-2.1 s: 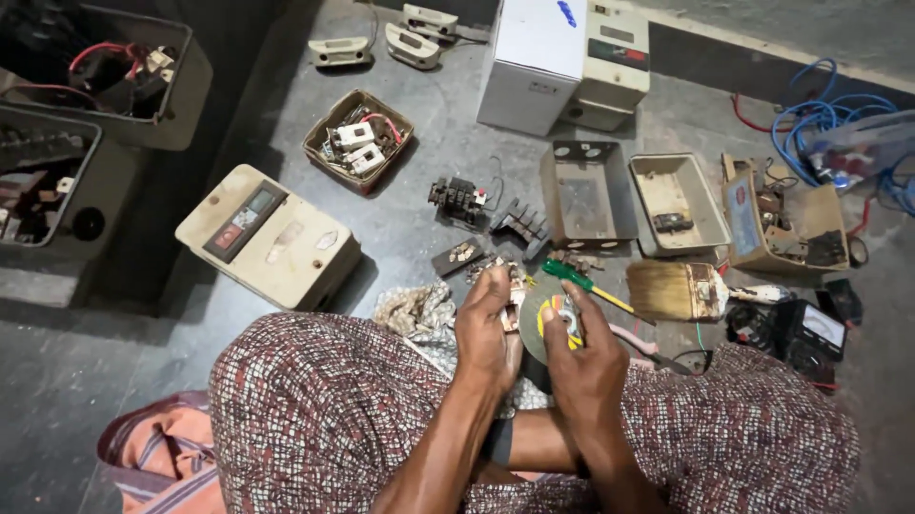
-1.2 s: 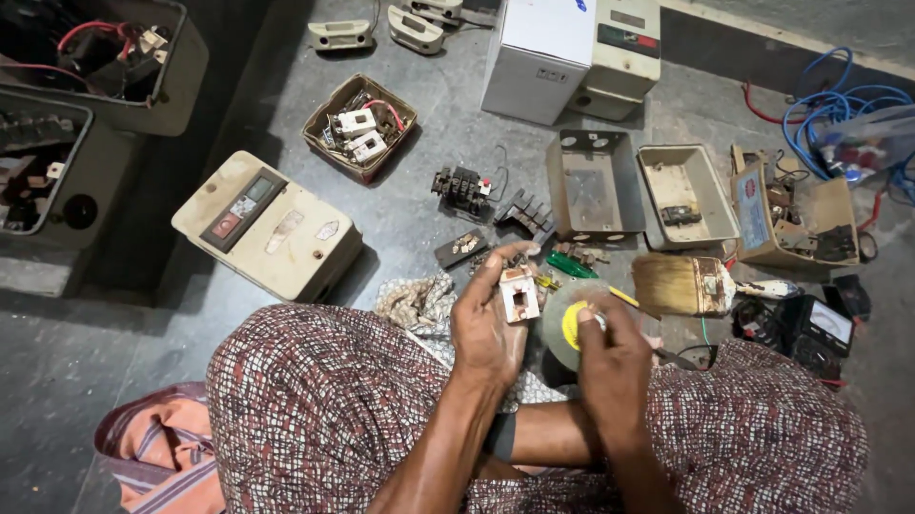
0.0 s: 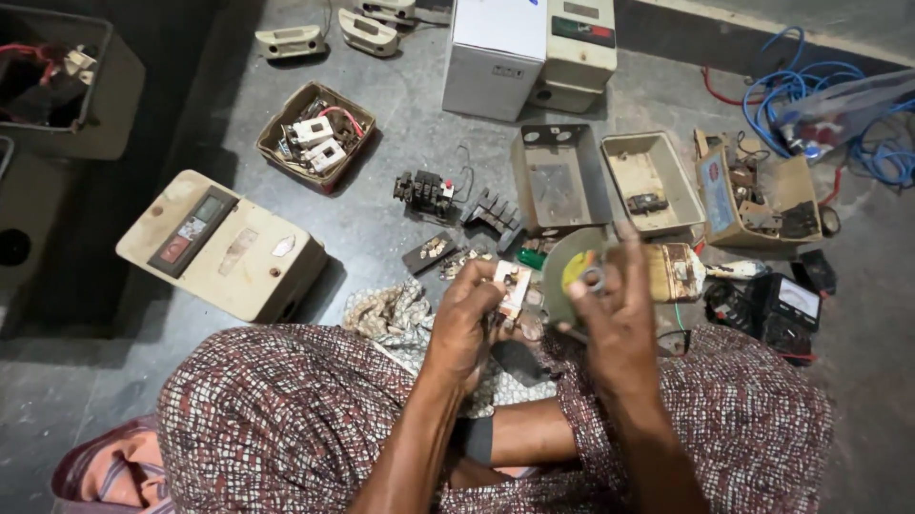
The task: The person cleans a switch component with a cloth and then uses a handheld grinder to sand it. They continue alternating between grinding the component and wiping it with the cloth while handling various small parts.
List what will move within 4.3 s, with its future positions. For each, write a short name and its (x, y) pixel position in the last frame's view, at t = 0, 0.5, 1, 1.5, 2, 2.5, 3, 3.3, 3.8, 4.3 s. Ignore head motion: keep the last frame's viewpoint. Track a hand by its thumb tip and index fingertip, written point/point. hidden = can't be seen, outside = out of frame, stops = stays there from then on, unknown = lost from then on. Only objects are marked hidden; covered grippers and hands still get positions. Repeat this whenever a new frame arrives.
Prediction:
small white switch component: (510, 290) (507, 287) (503, 274) (502, 274) (512, 284) (520, 296) (527, 308) (528, 310) (536, 321) (551, 344)
grey abrasive disc with yellow label: (583, 277) (559, 275) (544, 301) (546, 295) (561, 289) (572, 276) (583, 279) (587, 287) (585, 287) (566, 280)
left hand: (502, 284)/(511, 275) (498, 276)/(516, 270) (495, 271)/(510, 263) (496, 273)/(509, 267) (505, 271)/(519, 264) (512, 285)/(527, 276) (524, 293)/(541, 283) (525, 293)/(544, 280) (536, 309)/(554, 300) (549, 322)/(567, 314)
right hand: (574, 284)/(618, 229) (548, 266)/(575, 228) (538, 295)/(568, 252) (542, 285)/(566, 248) (553, 284)/(577, 245) (562, 267)/(585, 228) (568, 275)/(578, 227) (572, 285)/(581, 238) (567, 285)/(576, 237) (549, 287)/(547, 241)

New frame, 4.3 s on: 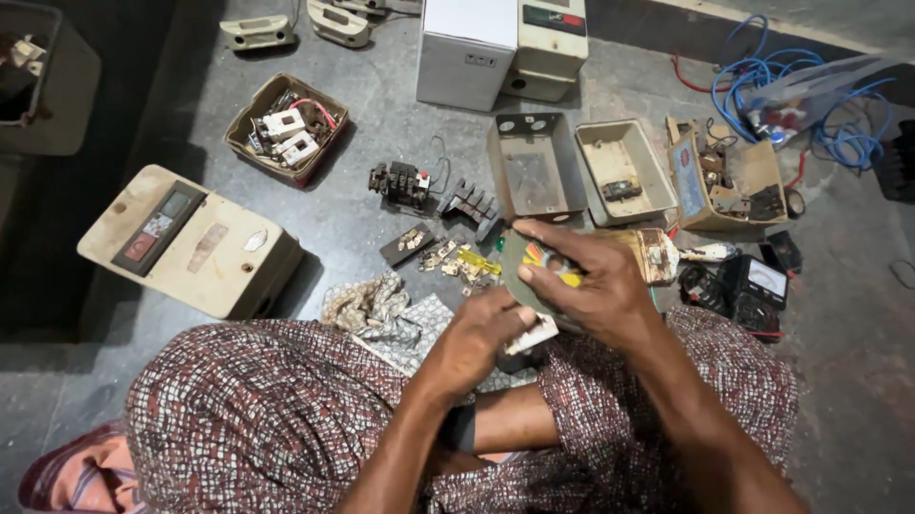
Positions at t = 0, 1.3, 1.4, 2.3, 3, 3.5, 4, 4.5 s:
small white switch component: (532, 333) (492, 289) (494, 288) (491, 289) (490, 275) (481, 283) (490, 289) (494, 301)
grey abrasive disc with yellow label: (546, 268) (539, 304) (537, 313) (528, 327) (532, 304) (561, 318) (537, 318) (537, 279)
left hand: (529, 310)/(548, 302) (489, 273)/(501, 261) (487, 272)/(500, 262) (482, 275)/(494, 264) (484, 275)/(494, 268) (464, 264)/(490, 248) (472, 268)/(501, 258) (488, 278)/(508, 275)
right hand: (528, 276)/(526, 230) (527, 291)/(551, 251) (524, 304)/(545, 264) (514, 320)/(525, 280) (524, 294)/(539, 259) (568, 303)/(569, 275) (526, 316)/(546, 267) (522, 281)/(546, 234)

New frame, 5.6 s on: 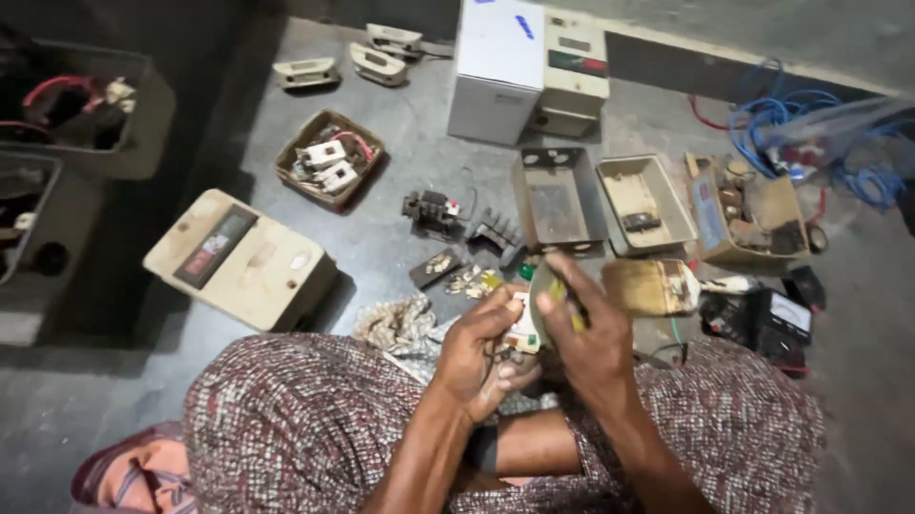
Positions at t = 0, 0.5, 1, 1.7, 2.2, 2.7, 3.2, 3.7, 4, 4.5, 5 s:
small white switch component: (523, 323) (525, 326) (512, 322) (507, 313) (501, 308) (502, 308) (507, 311) (504, 308) (505, 311) (518, 300) (504, 326)
grey abrasive disc with yellow label: (550, 303) (558, 277) (542, 287) (536, 280) (528, 319) (529, 302) (530, 277) (529, 285) (530, 268) (572, 331) (589, 345)
left hand: (514, 305)/(533, 295) (516, 309)/(533, 304) (503, 304)/(520, 298) (496, 294)/(516, 288) (492, 293)/(514, 285) (495, 296)/(510, 288) (495, 292)/(512, 284) (492, 292)/(509, 282) (494, 293)/(509, 287) (501, 298)/(512, 275) (469, 304)/(504, 304)
right hand: (545, 298)/(556, 258) (554, 275)/(563, 237) (532, 287)/(548, 242) (530, 276)/(543, 239) (522, 313)/(536, 273) (528, 292)/(541, 256) (525, 269)/(536, 237) (525, 279)/(537, 243) (530, 262)/(543, 227) (593, 310)/(571, 315) (605, 325)/(585, 328)

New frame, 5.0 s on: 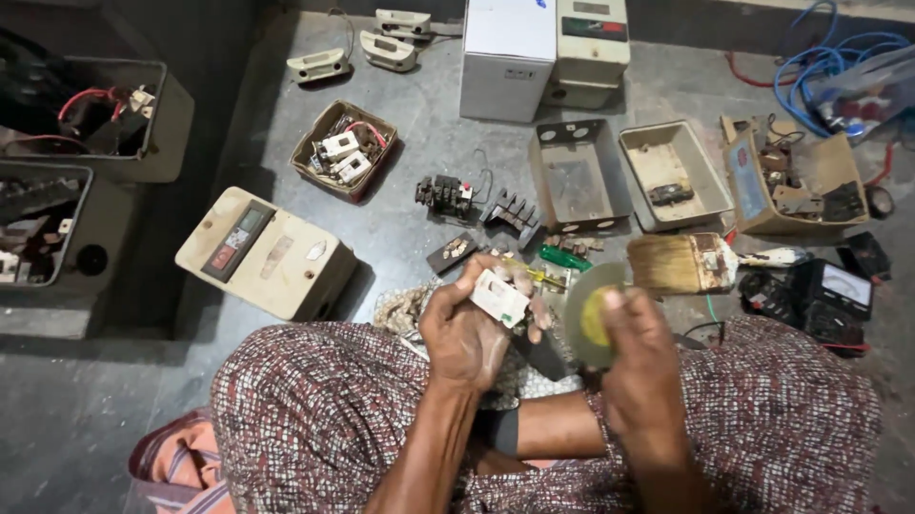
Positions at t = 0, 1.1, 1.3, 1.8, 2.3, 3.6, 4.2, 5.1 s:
small white switch component: (499, 298) (492, 331) (495, 328) (492, 334) (486, 345) (494, 353) (492, 347) (483, 334)
grey abrasive disc with yellow label: (598, 316) (508, 298) (517, 273) (558, 334) (527, 334) (529, 339) (525, 330) (512, 367)
left hand: (463, 278)/(498, 276) (436, 272)/(523, 272) (446, 276)/(519, 305) (449, 334)/(504, 326) (479, 350)/(489, 333) (471, 338)/(489, 333) (465, 324)/(492, 328) (457, 297)/(487, 321)
right hand: (613, 294)/(594, 298) (502, 281)/(520, 249) (523, 250)/(529, 234) (562, 303)/(562, 269) (523, 307)/(529, 271) (528, 315)/(535, 280) (527, 302)/(534, 266) (503, 333)/(513, 294)

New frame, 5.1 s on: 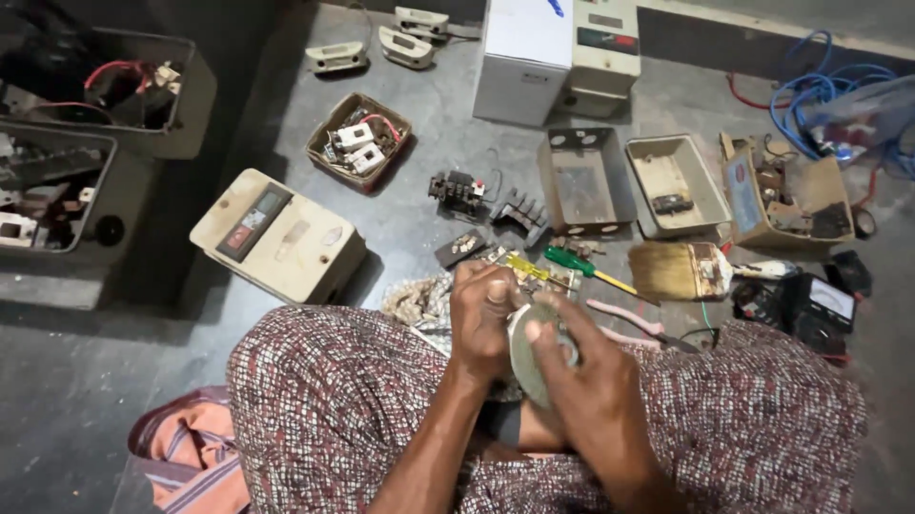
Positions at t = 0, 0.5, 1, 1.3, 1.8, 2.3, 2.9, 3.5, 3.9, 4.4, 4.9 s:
small white switch component: (515, 320) (510, 322) (505, 324) (509, 320) (514, 314) (476, 272) (485, 266) (462, 252) (465, 252) (485, 255) (476, 260)
grey abrasive disc with yellow label: (540, 353) (535, 336) (535, 325) (528, 342) (546, 295) (572, 282) (525, 302) (542, 303) (553, 304) hidden hidden
white patterned cloth rag: (422, 308) (422, 308) (422, 308) (422, 308) (422, 308) (422, 308) (422, 308) (513, 336) (512, 317) (518, 308) (520, 316)
left hand: (497, 282)/(515, 311) (490, 279)/(503, 308) (486, 275)/(506, 304) (488, 269)/(509, 296) (497, 273)/(504, 305) (427, 231)/(471, 245) (441, 230)/(483, 244) (454, 250)/(454, 219) (472, 261)/(473, 240) (490, 286)/(468, 254) (480, 271)/(479, 253)
right hand: (532, 321)/(540, 286) (536, 312)/(542, 280) (534, 302)/(544, 271) (523, 320)/(530, 282) (545, 279)/(550, 255) (568, 270)/(575, 255) (526, 291)/(530, 271) (517, 285)/(524, 277) (487, 276)/(482, 240) (502, 260)/(490, 237) (502, 250)/(498, 253)

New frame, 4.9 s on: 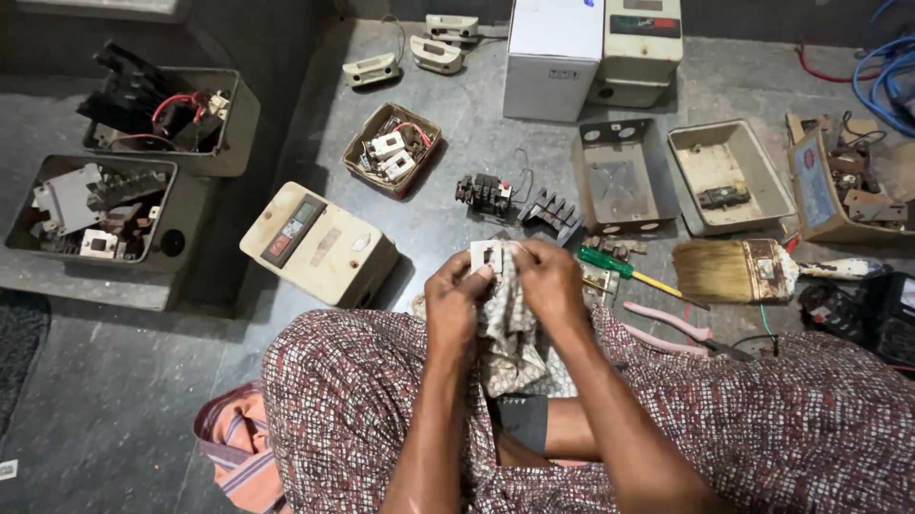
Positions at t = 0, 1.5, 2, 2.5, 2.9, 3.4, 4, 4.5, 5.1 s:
small white switch component: (485, 258) (505, 254) (504, 260) (503, 267) (493, 265) (503, 267) (490, 273) (478, 278) hidden
white patterned cloth rag: (506, 323) (520, 311) (530, 315) (526, 323) (520, 323) (517, 330) (505, 324) (495, 327) (486, 320)
left hand: (487, 271)/(489, 251) (482, 273)/(498, 247) (499, 272)/(500, 250) (503, 287)/(501, 264) (487, 284)/(485, 255) (489, 275)/(489, 257) (477, 256)/(493, 248) (461, 260)/(468, 246) (449, 260)/(480, 248)
right hand: (515, 248)/(512, 250) (532, 261)/(527, 258) (552, 253)/(540, 256) (530, 248)/(526, 253) (507, 262)/(509, 263) (524, 279)/(528, 282) (523, 256)/(529, 262) (509, 279)/(506, 265) (501, 285)/(509, 265)

